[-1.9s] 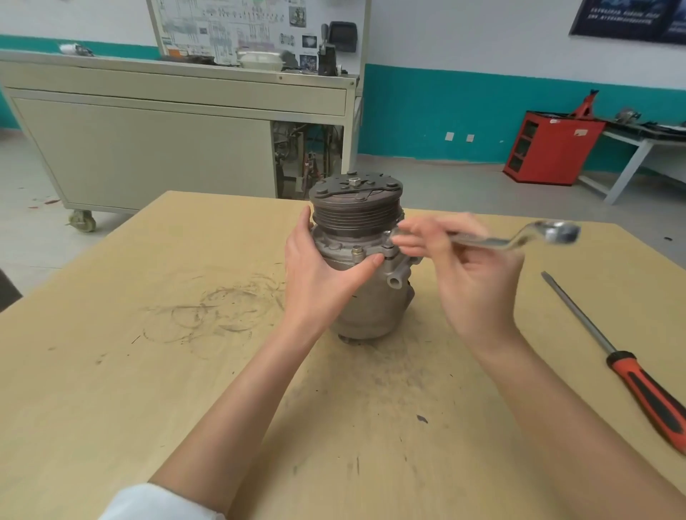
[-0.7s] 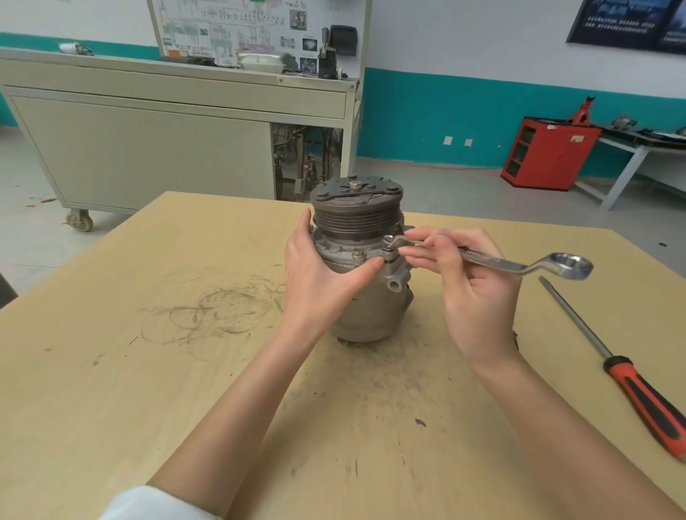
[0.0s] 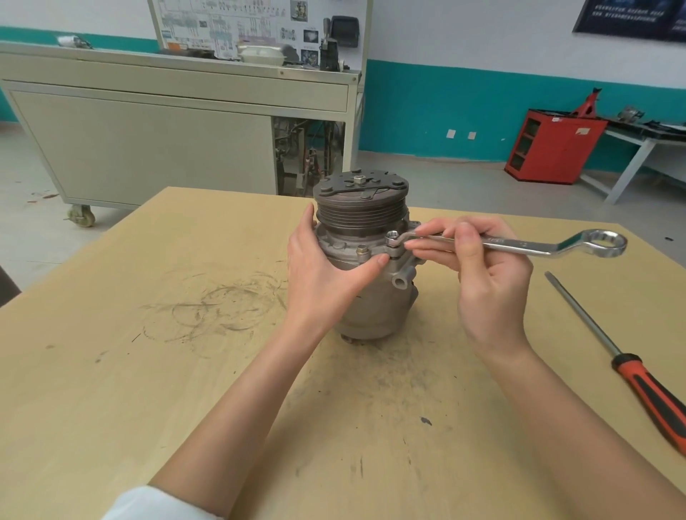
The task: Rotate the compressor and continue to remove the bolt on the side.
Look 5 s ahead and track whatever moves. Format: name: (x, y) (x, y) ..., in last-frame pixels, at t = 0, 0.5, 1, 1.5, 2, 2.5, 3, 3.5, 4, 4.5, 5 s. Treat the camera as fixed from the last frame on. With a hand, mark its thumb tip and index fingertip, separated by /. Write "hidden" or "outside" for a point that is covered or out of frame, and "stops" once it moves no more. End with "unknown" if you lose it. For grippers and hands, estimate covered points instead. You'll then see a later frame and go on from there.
silver offset ring wrench: (499, 244) (426, 198) (493, 243) (431, 201) (494, 240) (434, 196) (479, 255) (432, 193) (487, 248) (448, 188) (495, 210)
left hand: (382, 254)/(311, 200) (383, 254)/(310, 201) (383, 254)/(310, 201) (385, 254)/(314, 200) (384, 254)/(318, 199) (384, 254)/(315, 199) (385, 253)/(314, 200) (384, 253)/(314, 200) (382, 253)/(315, 202) (385, 243)/(332, 182) (389, 239)/(385, 236)
right hand: (458, 222)/(446, 227) (422, 183)/(416, 191) (437, 222)/(420, 220) (431, 184)/(420, 190) (442, 218)/(432, 226) (440, 175)/(430, 188) (438, 227)/(430, 228) (439, 168)/(430, 184) (441, 222)/(428, 228) (450, 168)/(436, 179) (503, 187)/(480, 200)

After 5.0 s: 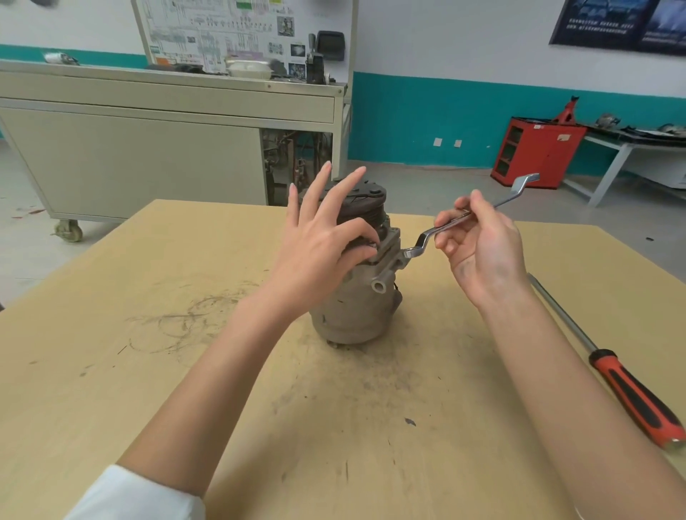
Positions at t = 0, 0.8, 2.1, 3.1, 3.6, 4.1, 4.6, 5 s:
silver offset ring wrench: (467, 215) (621, 228) (449, 244) (423, 224) (492, 241) (417, 216) (492, 244) (489, 270)
small hex-head bolt: (375, 247) (486, 313) hidden (468, 338) stops
small hex-head bolt: (341, 259) (341, 259) (341, 259) (393, 256) (387, 254) (393, 258) (390, 254) (388, 254)
left hand: (369, 245)/(365, 242) (493, 315)/(486, 311) (279, 196)/(273, 189) (362, 267)/(306, 215) (364, 268)/(301, 221) (363, 268)/(297, 220) stops
right hand: (474, 193)/(453, 206) (643, 203)/(610, 215) (417, 225)/(388, 237) (423, 211)/(420, 220) (461, 225)/(438, 243) (421, 197)/(415, 212) (473, 226)/(453, 242) (468, 247)/(452, 258)

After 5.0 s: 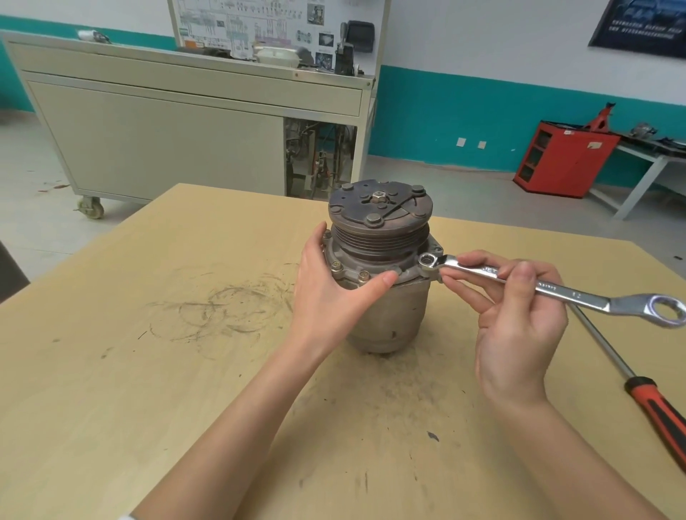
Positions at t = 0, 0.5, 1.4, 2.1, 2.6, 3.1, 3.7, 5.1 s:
silver offset ring wrench: (542, 287) (513, 240) (546, 307) (546, 263) (535, 204) (538, 308) (516, 307) (542, 286)
right hand: (519, 261)/(500, 271) (508, 219)/(494, 236) (507, 274)/(482, 284) (510, 236)/(486, 249) (518, 182)/(479, 208) (493, 272)/(469, 270) (474, 274)/(459, 267) (503, 259)/(483, 262)

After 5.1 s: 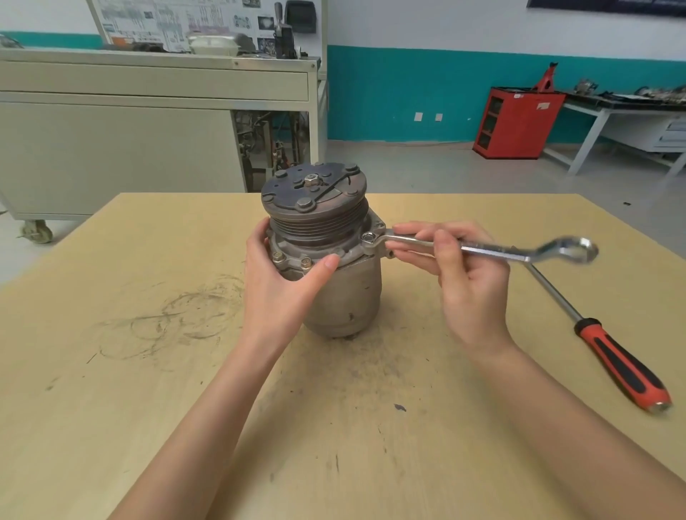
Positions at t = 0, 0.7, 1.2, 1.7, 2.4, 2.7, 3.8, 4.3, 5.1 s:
silver offset ring wrench: (474, 248) (465, 239) (473, 225) (462, 174) (405, 196) (429, 181) (459, 171) (451, 206) (467, 264)
right hand: (435, 226)/(418, 232) (415, 220)/(398, 219) (435, 207)/(414, 221) (449, 156)/(429, 176) (402, 183)/(396, 188) (424, 163)/(412, 177) (434, 156)/(416, 183) (439, 189)/(426, 206) (447, 246)/(434, 256)

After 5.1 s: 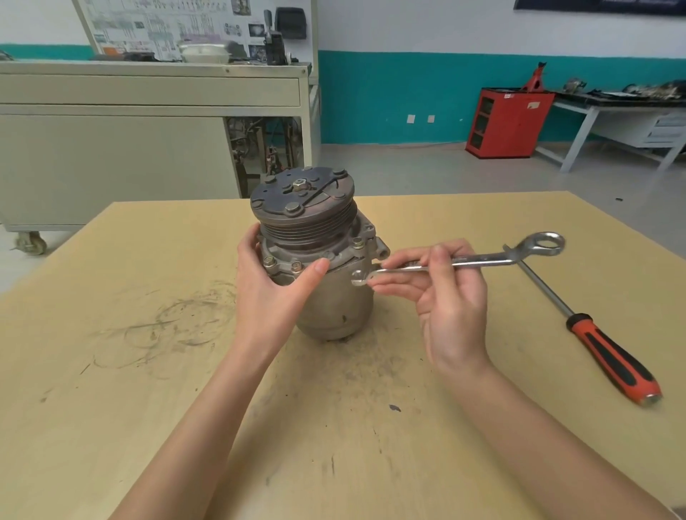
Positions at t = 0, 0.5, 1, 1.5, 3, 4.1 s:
silver offset ring wrench: (454, 263) (455, 237) (411, 198) (444, 186) (385, 195) (383, 181)
left hand: (328, 260)/(266, 214) (327, 262)/(267, 215) (328, 260)/(266, 214) (329, 261)/(267, 216) (326, 291)/(248, 220) (322, 295)/(254, 229)
right hand: (434, 246)/(422, 256) (425, 214)/(419, 223) (406, 178)/(399, 194) (419, 169)/(402, 193) (381, 178)/(377, 190) (376, 162)/(373, 175)

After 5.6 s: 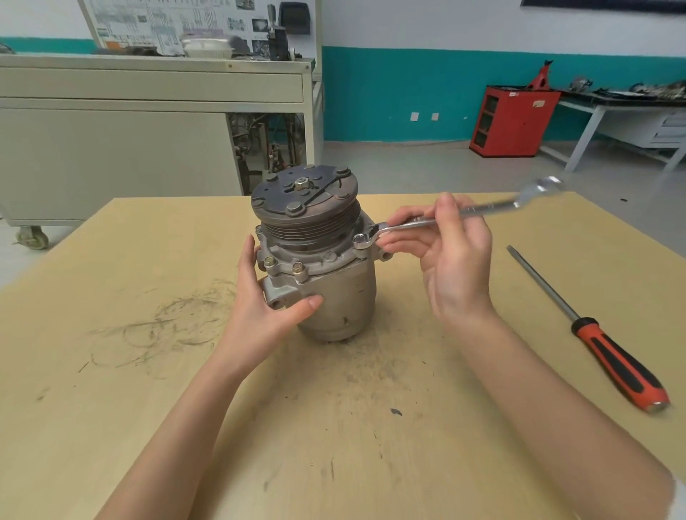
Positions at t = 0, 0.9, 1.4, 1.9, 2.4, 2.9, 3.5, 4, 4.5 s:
silver offset ring wrench: (457, 213) (463, 226) (425, 189) (407, 198) (456, 197) (381, 196) (469, 231) (399, 193) (458, 215)
right hand: (439, 192)/(419, 211) (441, 205)/(429, 218) (419, 168)/(406, 188) (403, 176)/(392, 194) (430, 175)/(415, 196) (374, 173)/(375, 189) (438, 205)/(427, 219) (393, 172)/(394, 187) (440, 196)/(440, 222)

